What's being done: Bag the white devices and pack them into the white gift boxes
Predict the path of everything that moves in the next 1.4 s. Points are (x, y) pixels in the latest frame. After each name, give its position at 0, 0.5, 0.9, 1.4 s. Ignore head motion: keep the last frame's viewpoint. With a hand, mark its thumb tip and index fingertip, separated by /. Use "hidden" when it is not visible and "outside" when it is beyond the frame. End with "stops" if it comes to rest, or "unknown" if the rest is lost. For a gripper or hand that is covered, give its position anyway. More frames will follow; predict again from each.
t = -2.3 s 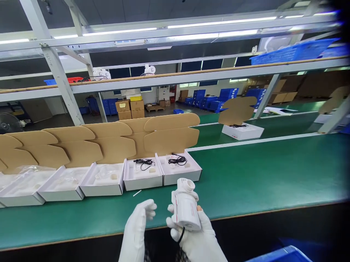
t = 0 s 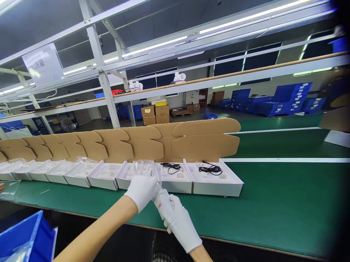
white device with red pads: (163, 202) (169, 198) (178, 194) (176, 192)
clear plastic bag: (144, 170) (149, 175) (172, 180) (174, 188)
left hand: (154, 184)/(152, 186) (156, 197)/(161, 200) (161, 201)/(165, 202) (174, 215)/(181, 213)
right hand: (158, 203)/(165, 195) (175, 192)/(166, 205) (185, 192)/(171, 196) unknown

